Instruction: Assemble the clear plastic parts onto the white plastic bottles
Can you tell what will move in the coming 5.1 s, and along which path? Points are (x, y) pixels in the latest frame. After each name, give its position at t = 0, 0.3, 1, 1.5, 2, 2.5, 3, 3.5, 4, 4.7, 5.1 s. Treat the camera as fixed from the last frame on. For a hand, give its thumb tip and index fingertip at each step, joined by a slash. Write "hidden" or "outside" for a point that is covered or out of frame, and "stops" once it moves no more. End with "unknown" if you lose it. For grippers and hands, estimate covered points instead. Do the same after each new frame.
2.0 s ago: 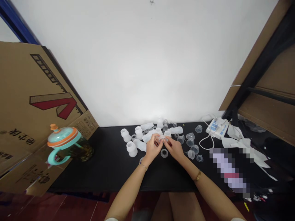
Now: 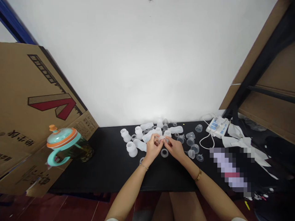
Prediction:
right hand: (164, 141)/(164, 138) (165, 140)/(163, 138) (164, 142)/(164, 143) (164, 143)/(163, 144) (164, 143)/(164, 144) (164, 142)/(165, 144) (165, 142)/(165, 144) (164, 142)/(163, 140) (165, 141)/(164, 143) stops

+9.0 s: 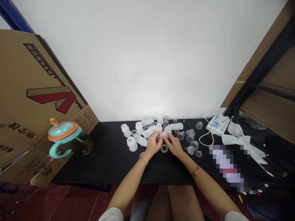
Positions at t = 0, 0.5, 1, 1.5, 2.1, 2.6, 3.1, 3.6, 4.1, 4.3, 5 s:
right hand: (164, 138)/(163, 135) (164, 138)/(164, 136) (164, 137)/(165, 139) stops

